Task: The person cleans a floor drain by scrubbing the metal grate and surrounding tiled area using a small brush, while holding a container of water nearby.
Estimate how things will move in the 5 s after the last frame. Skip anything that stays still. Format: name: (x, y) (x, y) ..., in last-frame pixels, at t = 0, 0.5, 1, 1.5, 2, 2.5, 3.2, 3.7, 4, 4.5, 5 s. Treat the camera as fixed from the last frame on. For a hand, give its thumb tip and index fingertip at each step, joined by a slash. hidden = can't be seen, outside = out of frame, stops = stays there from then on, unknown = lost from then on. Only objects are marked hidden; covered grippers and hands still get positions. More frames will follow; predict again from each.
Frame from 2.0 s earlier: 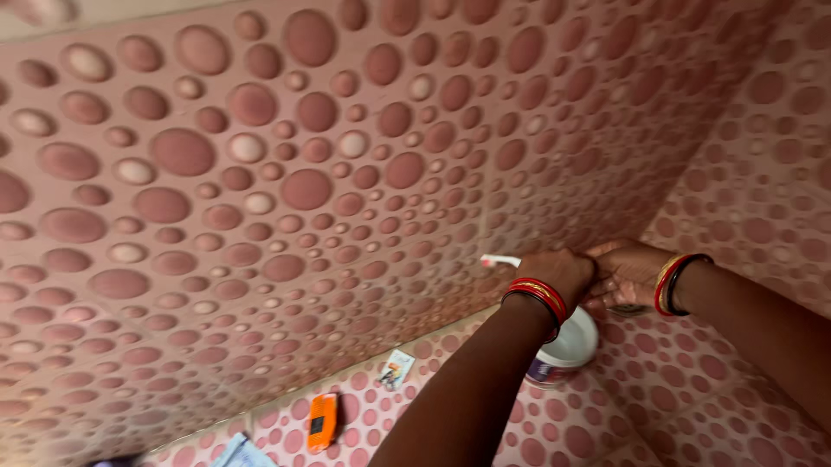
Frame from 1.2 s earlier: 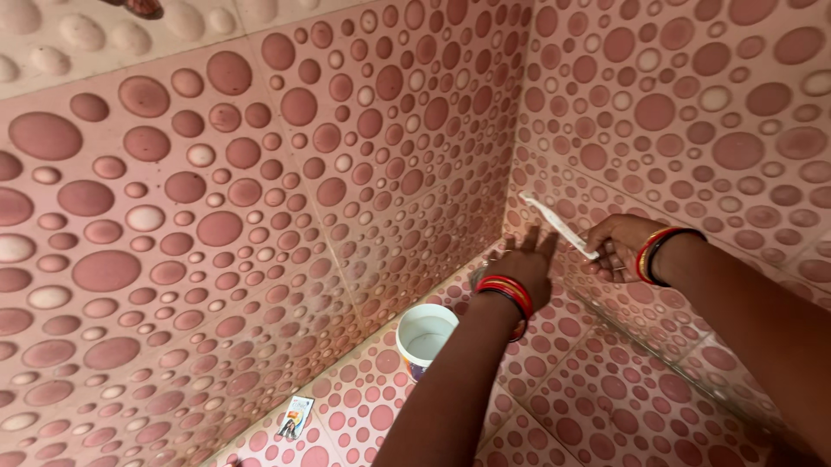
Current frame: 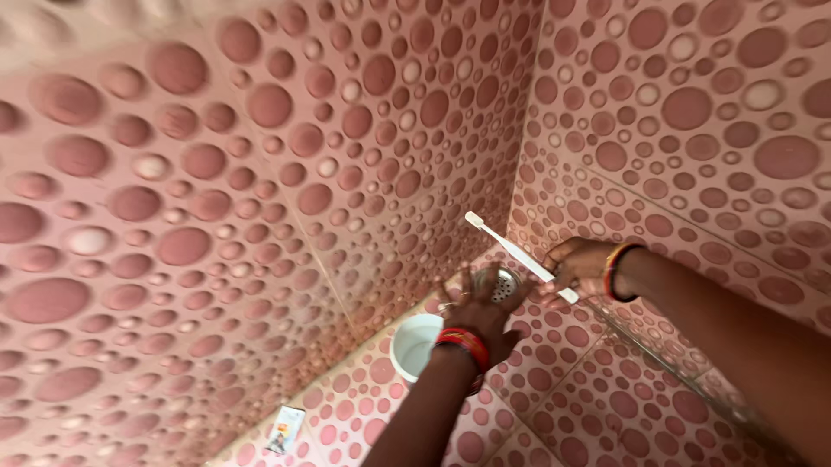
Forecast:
white toothbrush: (522, 257) (557, 285) (555, 269) (558, 259) (567, 258) (565, 258) (568, 267) (572, 266) (568, 260) stops
small white water bucket: (418, 348) (418, 348) (439, 329) (441, 319) (450, 316) (452, 313) (453, 312) (453, 310) (452, 311) (451, 311) (450, 304)
left hand: (524, 335)/(533, 277) (488, 353)/(454, 306) (479, 322)/(440, 290) (487, 317)/(446, 288) (498, 318)/(455, 285) (496, 314)/(455, 284) (496, 314)/(457, 281) (496, 313)/(456, 280) (494, 312)/(454, 276) stops
right hand: (550, 288)/(541, 281) (578, 304)/(565, 296) (583, 296)/(564, 271) (575, 281)/(558, 251) (592, 278)/(569, 253) (579, 279)/(568, 252) (597, 293)/(571, 261) (604, 291)/(579, 262) (584, 282)/(572, 257) stops

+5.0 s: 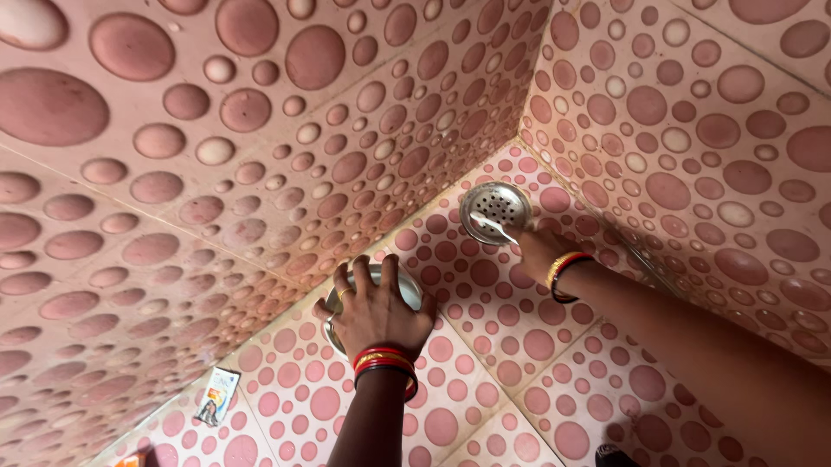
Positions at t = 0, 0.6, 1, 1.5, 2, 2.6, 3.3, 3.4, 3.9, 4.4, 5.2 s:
white toothbrush: (504, 232) (505, 231) (508, 240) (512, 237) (515, 237) (534, 209) (535, 231) (521, 248) (525, 244) (507, 242) (516, 204)
small white water bucket: (374, 309) (370, 279) (369, 281) (368, 282) (368, 285) (363, 280) stops
left hand: (429, 297)/(389, 262) (427, 275)/(410, 250) (426, 277)/(410, 246) (425, 276)/(410, 250) (428, 279)/(413, 254) (424, 277)/(411, 254) stops
right hand: (526, 257)/(502, 227) (530, 258)/(512, 241) (548, 273)/(517, 241) (550, 270)/(523, 239) (552, 272)/(522, 237) (578, 238)/(552, 212) (569, 274)/(551, 247) (556, 286)/(541, 261) (563, 267)/(538, 239) (540, 279)/(511, 237) (536, 243)/(514, 211)

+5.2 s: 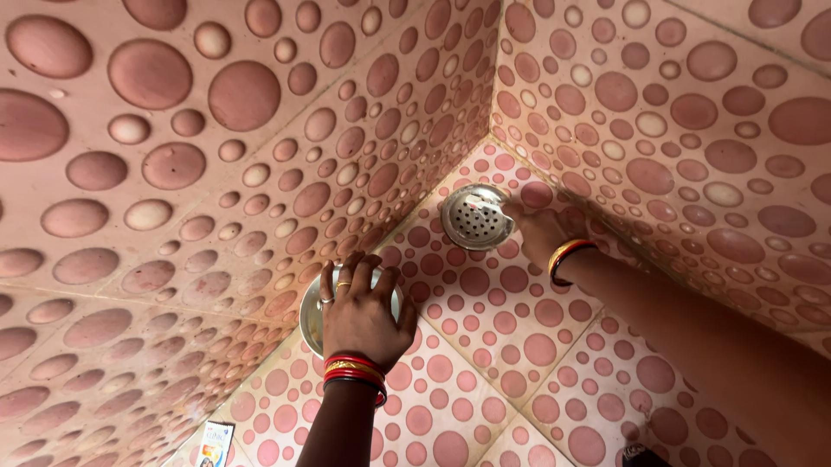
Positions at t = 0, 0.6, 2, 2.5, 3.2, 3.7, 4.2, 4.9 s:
white toothbrush: (501, 205) (502, 211) (486, 225) (488, 224) (495, 241) (494, 241) (494, 236) (487, 226)
right hand: (528, 241)/(501, 212) (538, 241)/(508, 211) (504, 256)/(500, 244) (508, 252)/(506, 245) (523, 276)/(508, 248) (517, 273)/(502, 241) (518, 260)/(504, 237) (513, 248)/(501, 226)

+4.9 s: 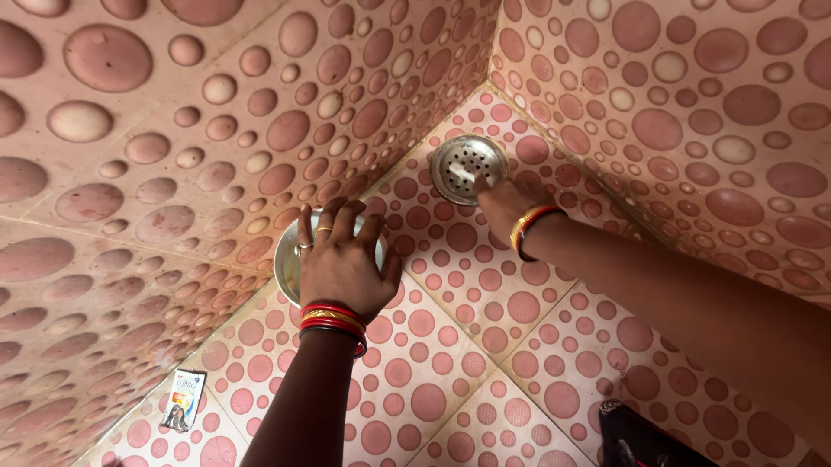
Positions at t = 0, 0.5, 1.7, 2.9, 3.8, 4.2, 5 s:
white toothbrush: (474, 182) (477, 188) (481, 189) (480, 190) (476, 182) (475, 187) (486, 200)
right hand: (499, 206)/(488, 183) (497, 210)/(486, 190) (501, 215)/(494, 199) (511, 213)/(491, 190) (502, 206)/(494, 191) (496, 214)/(487, 195) (521, 241)/(497, 199)

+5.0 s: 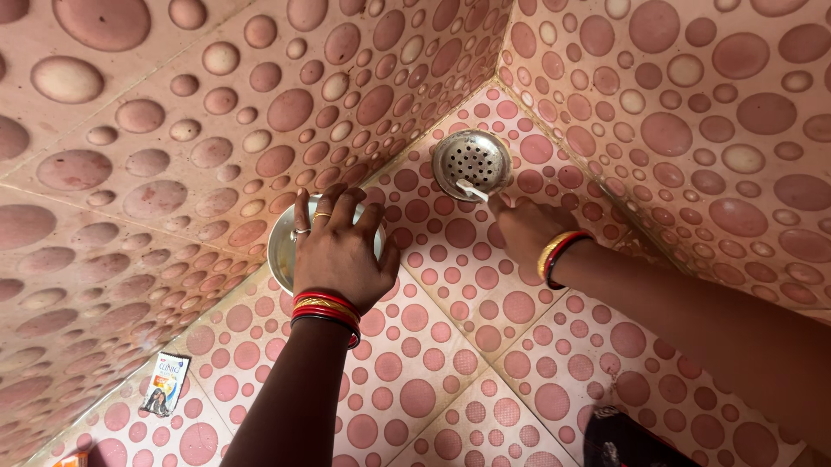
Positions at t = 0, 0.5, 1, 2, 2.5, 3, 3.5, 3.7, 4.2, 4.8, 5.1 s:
white toothbrush: (487, 197) (491, 194) (492, 198) (496, 199) (489, 199) (500, 206) (511, 192) (519, 155) (478, 184) (482, 194) (502, 155)
right hand: (519, 240)/(498, 196) (528, 229)/(506, 206) (534, 236)/(507, 203) (528, 227)/(504, 199) (529, 231)/(501, 203) (531, 255)/(512, 208) (550, 225)/(523, 193) (555, 168)/(524, 152) (505, 203)/(481, 182) (515, 222)/(486, 190) (528, 197)/(511, 158)

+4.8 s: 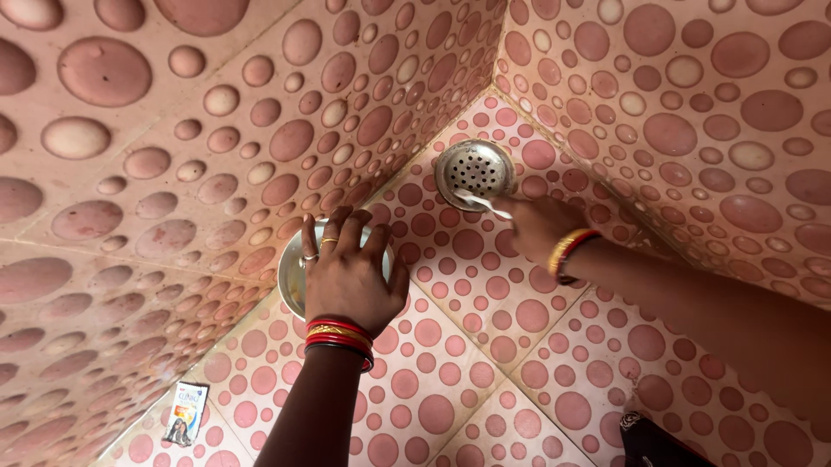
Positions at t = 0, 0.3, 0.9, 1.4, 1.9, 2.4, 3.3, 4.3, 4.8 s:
white toothbrush: (488, 205) (505, 165) (485, 179) (484, 177) (493, 163) (480, 178) (489, 168) (493, 161) (484, 174)
right hand: (522, 231)/(491, 201) (534, 205)/(514, 167) (503, 201)/(502, 189) (507, 200)/(508, 202) (519, 183)/(515, 169) (511, 202)/(513, 202) (508, 200)/(510, 197) (518, 178)/(520, 170) (506, 201)/(508, 186)

